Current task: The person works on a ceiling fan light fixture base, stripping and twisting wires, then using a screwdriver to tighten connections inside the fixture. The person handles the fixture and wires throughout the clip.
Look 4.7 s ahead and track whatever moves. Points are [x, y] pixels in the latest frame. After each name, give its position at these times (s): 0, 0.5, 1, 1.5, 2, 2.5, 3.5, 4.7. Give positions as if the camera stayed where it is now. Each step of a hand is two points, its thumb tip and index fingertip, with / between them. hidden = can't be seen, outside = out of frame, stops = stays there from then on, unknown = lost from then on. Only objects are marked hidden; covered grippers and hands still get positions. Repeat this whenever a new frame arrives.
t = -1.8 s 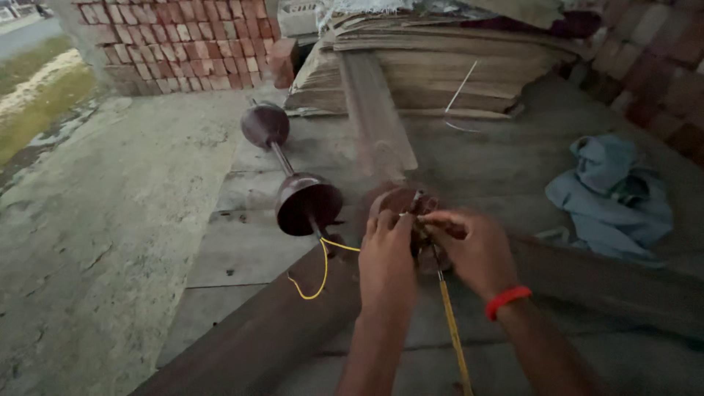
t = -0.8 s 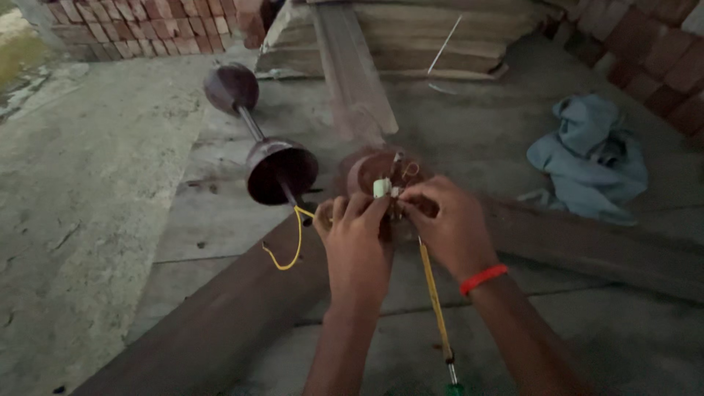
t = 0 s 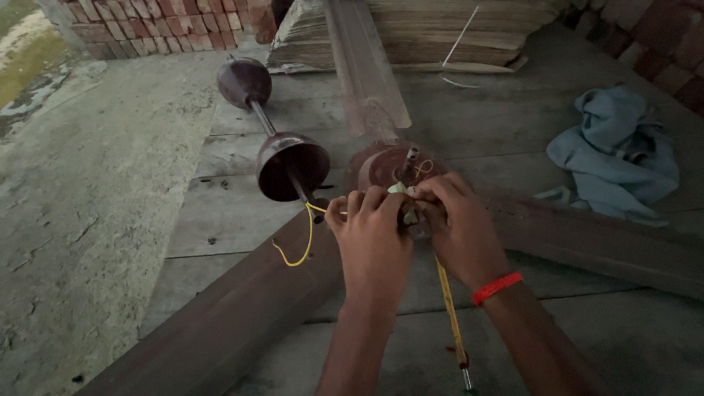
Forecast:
pale green cylindrical capacitor: [398, 191] [397, 190] [397, 190] [395, 186] [394, 187] [408, 214] [414, 215] [416, 211]
left hand: [399, 228]/[400, 204] [401, 227]/[400, 204] [402, 224]/[401, 200] [402, 218]/[401, 196] [400, 221]/[400, 195] [402, 224]/[399, 189] [408, 225]/[398, 197] [397, 209]/[401, 191]
right hand: [421, 201]/[419, 195] [417, 200]/[416, 193] [416, 199]/[416, 192] [420, 203]/[421, 190] [421, 198]/[417, 186] [421, 198]/[417, 189] [416, 223]/[419, 197] [429, 200]/[431, 197]

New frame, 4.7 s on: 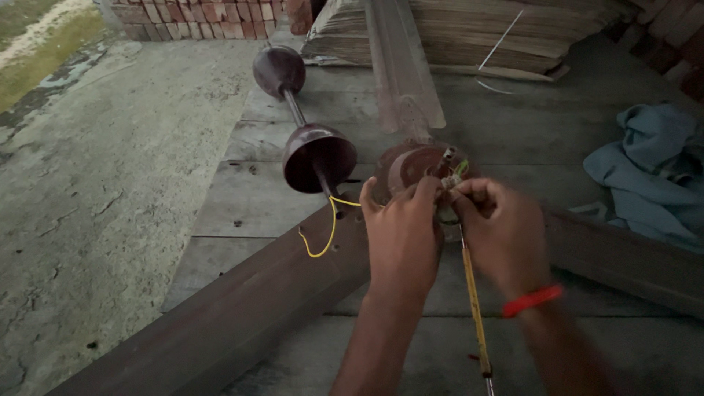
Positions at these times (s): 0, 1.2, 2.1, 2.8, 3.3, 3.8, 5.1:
yellow electrical wire: [333, 205] [342, 199] [336, 198] [339, 200] [320, 248] [324, 248] [369, 211]
left hand: [429, 208]/[435, 191] [432, 204]/[440, 185] [438, 208]/[446, 186] [430, 206]/[437, 190] [396, 171]/[402, 158] [401, 170]/[409, 159] [346, 197]/[334, 183]
right hand: [462, 202]/[463, 199] [463, 196]/[458, 195] [456, 184]/[453, 180] [451, 191]/[443, 183] [459, 196]/[457, 185] [457, 187]/[465, 165] [441, 212]/[443, 187]

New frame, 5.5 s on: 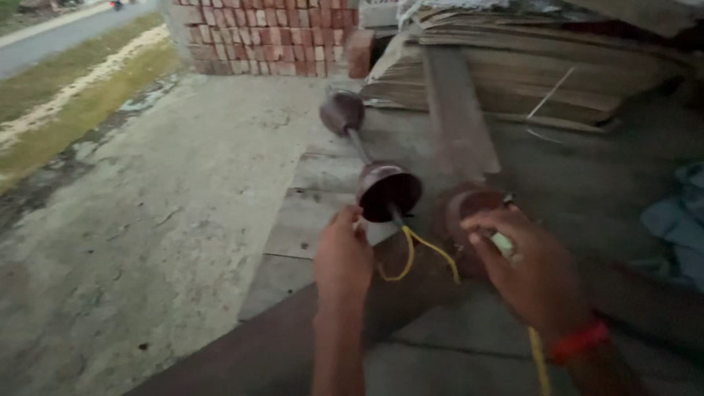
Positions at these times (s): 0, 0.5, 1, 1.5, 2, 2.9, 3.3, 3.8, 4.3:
maroon fan downrod with two canopy cups: [364, 155] [349, 148] [373, 152] [512, 107] [563, 140] [565, 133] stops
yellow electrical wire: [410, 240] [410, 240] [449, 260] [629, 256] [643, 290] [667, 265] stops
long yellow screwdriver with green handle: [539, 363] [539, 363] [539, 363] [539, 363] [539, 363] [539, 363] [525, 345] [634, 323] [693, 275]
pale green cylindrical capacitor: [502, 243] [516, 252] [516, 252] [516, 252] [516, 252] [543, 254] [555, 244] [555, 244] [544, 253]
off-white plastic ring holder with terminal block: hidden [536, 240] [536, 240] [536, 240] [523, 237] [501, 231] [492, 200] hidden hidden
left hand: [357, 231]/[356, 211] [351, 223]/[342, 206] [390, 212]/[379, 189] [480, 222]/[474, 190] [523, 214]/[501, 184] [485, 226]/[485, 194] [439, 266]/[445, 225] [441, 266]/[445, 235] [487, 274]/[472, 217]
right hand: [472, 234]/[470, 225] [385, 207]/[428, 160] [419, 188]/[439, 140] [596, 178]/[624, 123] [617, 225]/[663, 185] [527, 292]/[511, 271] [498, 299]/[483, 283] [562, 262]/[546, 247] [570, 230]/[547, 227]

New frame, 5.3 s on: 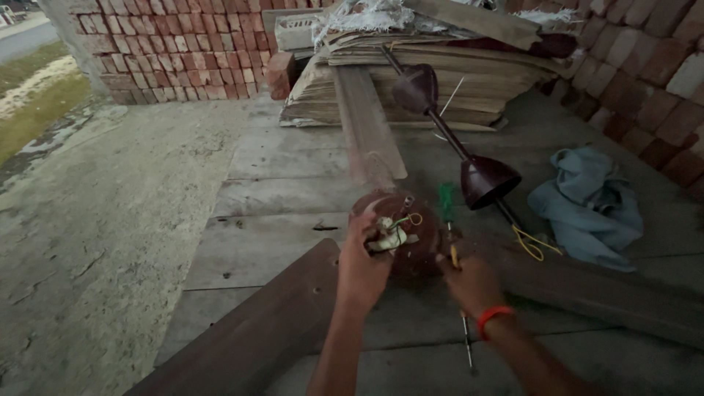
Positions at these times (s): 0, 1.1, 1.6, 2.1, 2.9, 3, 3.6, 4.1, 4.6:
long yellow screwdriver with green handle: [456, 266] [442, 294] stops
pale green cylindrical capacitor: [386, 236] [401, 234] [393, 234] [406, 230] [404, 229] [405, 228] [403, 229] [394, 227] [386, 223]
off-white plastic ring holder with terminal block: [387, 224] hidden hidden [403, 237] [406, 234] [406, 233] [406, 236] [399, 236] hidden
left hand: [393, 244]/[376, 212] [399, 249]/[391, 210] [388, 223]/[388, 218] [389, 222]/[390, 221] [393, 218]/[389, 219] [393, 218]/[387, 220] [401, 225]/[398, 222] [390, 225]/[391, 220] [379, 253]/[392, 218]
right hand: [437, 256]/[455, 284] [399, 251]/[406, 218] [398, 258]/[398, 224] [401, 255]/[405, 224] [406, 256]/[413, 219] [405, 255]/[411, 220] [406, 256]/[406, 223] [413, 253]/[404, 225] [419, 232]/[420, 218]

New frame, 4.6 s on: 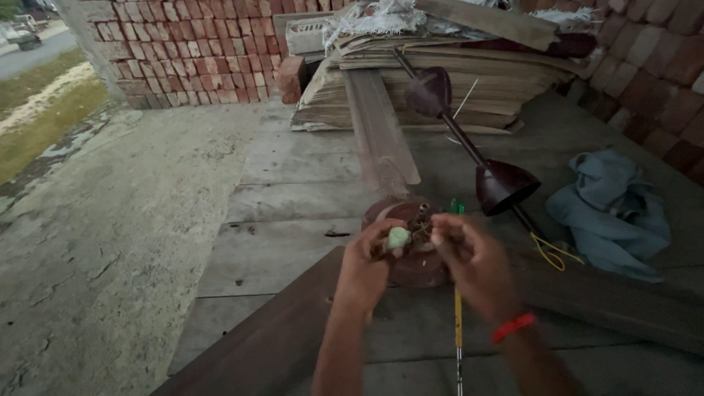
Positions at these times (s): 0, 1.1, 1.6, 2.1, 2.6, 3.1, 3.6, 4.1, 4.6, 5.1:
pale green cylindrical capacitor: [398, 238] [406, 231] [408, 230] [410, 228] [417, 228] [417, 227] [409, 231] stops
off-white plastic ring holder with terminal block: hidden [418, 248] [421, 247] [423, 245] [425, 242] [428, 240] [425, 246] [424, 252] [427, 247] [439, 255]
left hand: [390, 262]/[404, 226] [408, 230]/[396, 205] [407, 233]/[398, 214] [411, 228]/[403, 216] [418, 229]/[409, 209] [422, 232]/[412, 214] [417, 237]/[403, 222] [403, 238]/[398, 232] [404, 237]/[392, 229] [402, 239]/[388, 228]
right hand: [432, 241]/[433, 225] [420, 259]/[414, 222] [426, 255]/[414, 221] [426, 254]/[415, 221] [430, 250]/[423, 218] [432, 248]/[423, 217] [430, 251]/[421, 229] [426, 251]/[423, 234] [427, 250]/[428, 237] [434, 251]/[436, 241]

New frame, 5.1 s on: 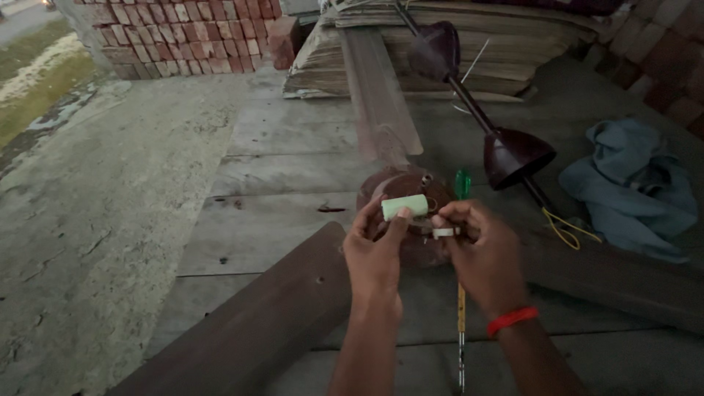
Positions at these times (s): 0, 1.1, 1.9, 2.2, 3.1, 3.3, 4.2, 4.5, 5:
pale green cylindrical capacitor: [405, 207] [391, 209] [380, 208] [371, 217] [391, 204] [391, 207] [389, 202] [389, 204] hidden
off-white plastic ring holder with terminal block: [441, 231] [465, 210] [476, 189] [494, 175] [459, 178] [461, 176] [458, 187] stops
left hand: [402, 213]/[387, 201] [389, 210]/[382, 204] [368, 204]/[378, 198] [353, 214]/[369, 204] [388, 229]/[372, 200] [388, 232]/[371, 205] [394, 224]/[398, 209] [405, 219]/[408, 215] [408, 216]/[408, 212]
right hand: [436, 227]/[439, 216] [472, 212]/[461, 206] [490, 196]/[478, 187] [510, 193]/[498, 177] [461, 212]/[476, 179] [460, 208]/[481, 178] [439, 219]/[433, 209] [424, 224]/[420, 210] [428, 224]/[423, 215]

